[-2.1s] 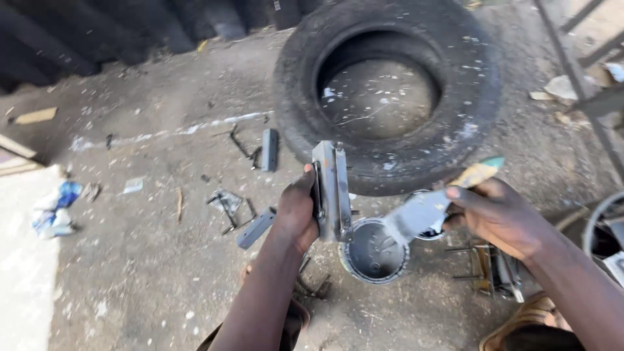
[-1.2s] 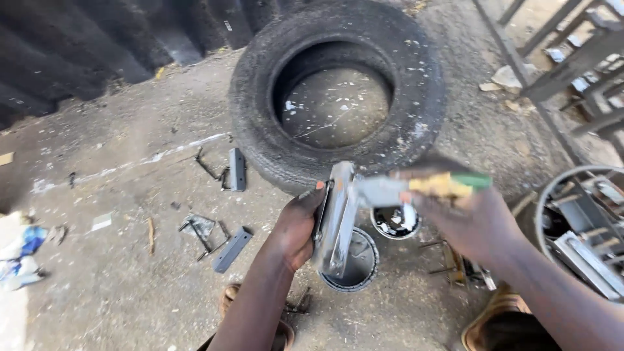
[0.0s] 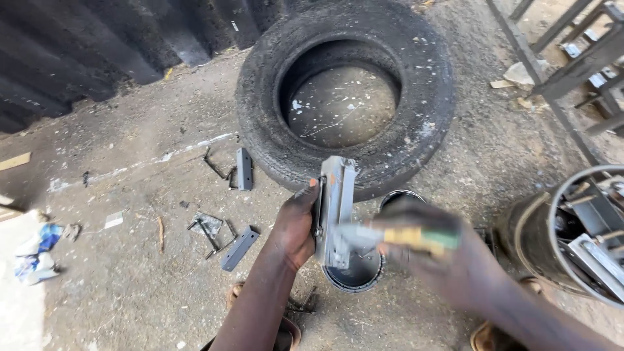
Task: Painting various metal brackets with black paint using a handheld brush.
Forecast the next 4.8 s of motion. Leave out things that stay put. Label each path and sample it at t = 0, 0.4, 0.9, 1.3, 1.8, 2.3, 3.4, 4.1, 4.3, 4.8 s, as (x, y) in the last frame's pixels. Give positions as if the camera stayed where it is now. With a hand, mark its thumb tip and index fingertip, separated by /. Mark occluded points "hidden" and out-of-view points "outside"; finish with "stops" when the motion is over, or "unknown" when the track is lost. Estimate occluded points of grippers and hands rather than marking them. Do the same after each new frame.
grey angle-iron bracket: (335, 212) (330, 201) (355, 221) (354, 233) (352, 212) (328, 185) (324, 186) (337, 181) (344, 180) (346, 175)
paintbrush with yellow and green handle: (392, 236) (420, 199) (464, 146) (447, 161) (462, 151) (405, 205) (394, 216) (410, 185) (403, 190) (404, 187)
square metal U-bolt: (321, 207) (313, 202) (340, 213) (339, 219) (339, 206) (319, 188) (317, 189) (334, 187) (342, 188) (342, 187)
square metal U-bolt: (346, 210) (334, 199) (363, 222) (360, 234) (365, 213) (341, 181) (335, 181) (349, 176) (356, 175) (358, 170)
left hand: (316, 186)/(339, 188) (305, 183)/(329, 178) (337, 189)/(362, 196) (348, 195)/(364, 207) (339, 188)/(357, 194) (308, 167)/(325, 155) (306, 170)/(320, 159) (324, 175)/(325, 182) (333, 177)/(332, 190) (332, 185)/(329, 195)
right hand: (392, 253)/(377, 224) (416, 199)/(407, 188) (457, 152)/(455, 135) (444, 171)/(434, 151) (451, 163)/(443, 146) (411, 215)/(392, 199) (406, 229)/(384, 211) (407, 205)/(394, 176) (401, 213)/(391, 182) (403, 201)/(383, 184)

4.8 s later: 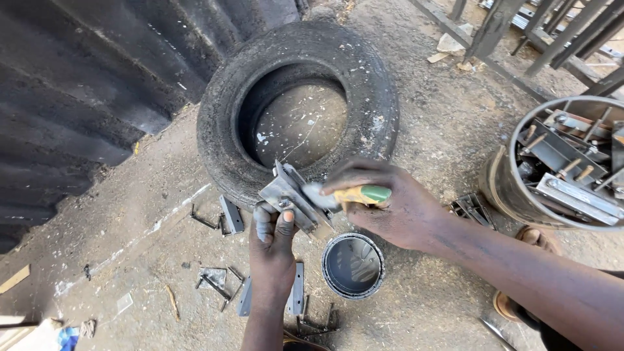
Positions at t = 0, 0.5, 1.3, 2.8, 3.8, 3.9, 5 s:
grey angle-iron bracket: (295, 199) (284, 210) (307, 212) (317, 207) (350, 209) (349, 209) (336, 216)
paintbrush with yellow and green handle: (341, 195) (358, 205) (358, 212) (352, 217) (362, 169) (363, 180) (373, 172)
square metal U-bolt: (295, 211) (279, 214) (304, 211) (315, 207) (350, 213) (351, 213) (333, 213)
square metal U-bolt: (305, 190) (294, 201) (314, 198) hidden hidden hidden hidden
left hand: (286, 212)/(287, 222) (266, 209)/(272, 206) (247, 209)/(307, 193) (261, 208)/(316, 185) (301, 213)/(351, 197) (301, 210)/(342, 193) (264, 208)/(327, 201)
right hand: (346, 207)/(322, 199) (367, 220)/(345, 216) (372, 221)/(346, 210) (359, 228)/(337, 214) (361, 181)/(345, 166) (369, 195)/(350, 177) (377, 185)/(361, 167)

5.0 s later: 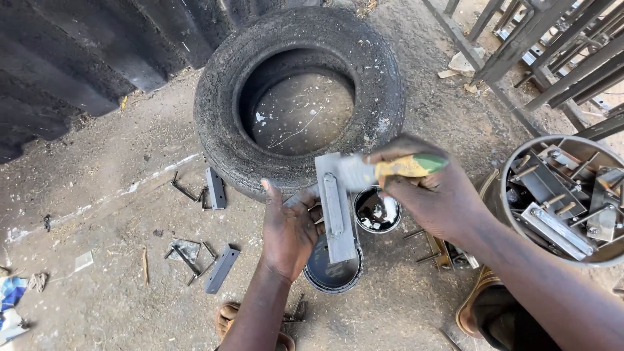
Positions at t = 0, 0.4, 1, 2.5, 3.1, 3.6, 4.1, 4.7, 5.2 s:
grey angle-iron bracket: (335, 208) (341, 210) (330, 183) (288, 175) (285, 185) (284, 177) (276, 180) (333, 208) (324, 202)
paintbrush with yellow and green handle: (385, 170) (387, 172) (355, 194) (382, 180) (361, 257) (368, 192) (379, 187) (374, 178) (415, 178)
square metal U-bolt: (333, 204) (340, 206) (328, 185) (287, 172) (282, 181) (286, 179) (271, 178) (331, 210) (319, 200)
square metal U-bolt: hidden hidden hidden hidden (296, 175) (294, 166) (287, 169) (314, 184) (337, 197)
left hand: (265, 186)/(329, 191) (273, 186)/(337, 188) (278, 187)/(328, 169) (233, 184)/(278, 165) (276, 181)/(274, 178) (279, 179)/(280, 177) (262, 176)/(260, 180) (299, 184)/(333, 192) (312, 192)/(314, 184)
right hand: (386, 183)/(374, 162) (390, 192)/(368, 172) (359, 205)/(335, 186) (386, 193)/(371, 178) (364, 258)/(343, 258) (374, 199)/(361, 185) (379, 206)/(363, 186) (383, 194)/(363, 174) (412, 184)/(397, 184)

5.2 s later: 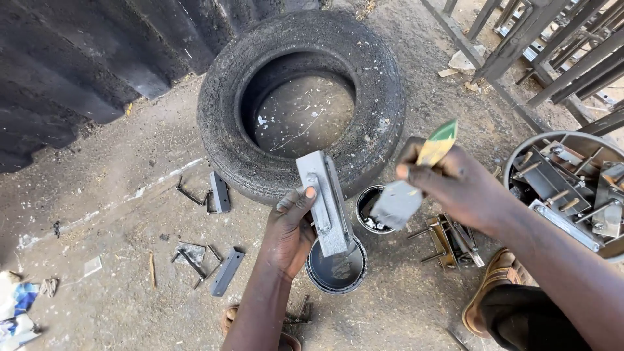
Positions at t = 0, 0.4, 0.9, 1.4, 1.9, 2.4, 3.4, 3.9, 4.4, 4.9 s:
grey angle-iron bracket: (325, 204) (324, 202) (335, 218) (341, 209) (345, 204) (345, 213) (319, 199) (353, 203) (346, 201) (340, 200)
paintbrush with yellow and green handle: (414, 177) (392, 210) (378, 224) (380, 217) (392, 213) (374, 228) (385, 229) (393, 207) (384, 210) (387, 213)
square metal U-bolt: (320, 202) (315, 203) (330, 215) (336, 208) (339, 205) (343, 224) (357, 221) (376, 195) (370, 191) (363, 197)
square metal U-bolt: (338, 198) (340, 198) (350, 213) (358, 206) (364, 202) (350, 199) (332, 195) (344, 191) (359, 187) (353, 197)
left hand: (313, 194)/(315, 186) (303, 181)/(315, 182) (345, 213)/(342, 202) (350, 209)/(346, 197) (352, 203)/(347, 198) (338, 194)/(346, 200) (309, 197)/(313, 192) (348, 197)/(348, 192) (361, 205)/(341, 210) (344, 202)/(335, 201)
right hand: (411, 183)/(396, 184) (360, 193)/(349, 195) (345, 208)/(344, 208) (353, 204)/(354, 206) (359, 203)/(364, 195) (342, 225)/(360, 214) (353, 222)/(372, 227) (374, 193)/(386, 194) (362, 198)/(368, 196) (357, 201)/(367, 194)

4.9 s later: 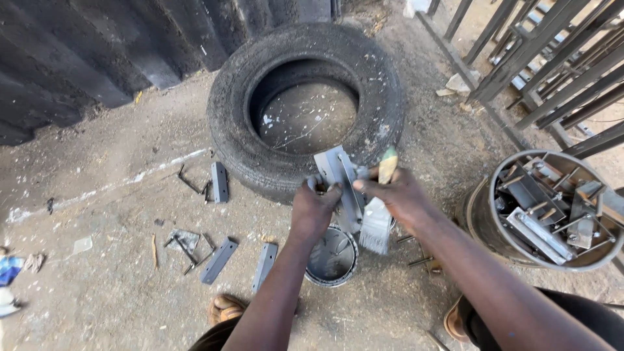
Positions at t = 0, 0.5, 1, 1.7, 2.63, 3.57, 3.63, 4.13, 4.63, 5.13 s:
grey angle-iron bracket: (339, 185) (319, 204) (319, 195) (333, 200) (275, 180) (295, 201) (296, 203) (309, 216) (304, 219) (287, 214)
paintbrush with yellow and green handle: (381, 200) (399, 300) (373, 200) (362, 199) (338, 243) (352, 252) (353, 253) (362, 259) (359, 253) (359, 237)
square metal U-bolt: (363, 175) (370, 274) (375, 340) stops
square metal U-bolt: (351, 183) (339, 199) (348, 189) (351, 199) hidden hidden hidden (380, 315) stops
left hand: (342, 187)/(334, 188) (321, 202)/(317, 206) (323, 204)/(312, 198) (334, 196)/(319, 200) (275, 188)/(272, 192) unknown
right hand: (355, 185)/(364, 183) (379, 291)/(390, 295) (349, 184)/(357, 183) (345, 184)/(349, 186) (238, 255)/(239, 253) outside outside (337, 243)/(335, 237) (334, 247)/(333, 243) (355, 230)/(351, 236)

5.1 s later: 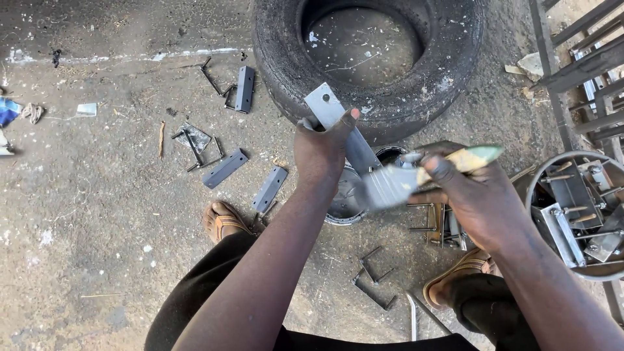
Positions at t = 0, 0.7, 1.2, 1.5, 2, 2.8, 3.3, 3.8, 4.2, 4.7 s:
grey angle-iron bracket: (342, 132) (325, 136) (284, 132) (285, 129) (328, 139) (342, 131) (358, 145) (350, 129) (360, 142) (354, 125)
paintbrush with yellow and green handle: (424, 175) (447, 151) (337, 188) (349, 185) (438, 149) (411, 162) (398, 193) (385, 202) (415, 165) (437, 148)
left hand: (357, 111)/(338, 123) (327, 120)/(326, 119) (262, 118)/(273, 112) (262, 116)/(270, 110) (313, 128)/(318, 120) (331, 122)/(330, 115) (351, 132)/(348, 124) (338, 120)/(339, 115) (345, 128)/(345, 121) (337, 115)/(359, 108)
right hand: (425, 166)/(413, 173) (443, 167)/(446, 148) (338, 183)/(342, 191) (348, 189)/(359, 198) (454, 144)/(446, 143) (411, 171)/(406, 159) (399, 202)/(387, 185) (395, 205)/(372, 184) (415, 181)/(402, 160) (443, 157)/(435, 137)

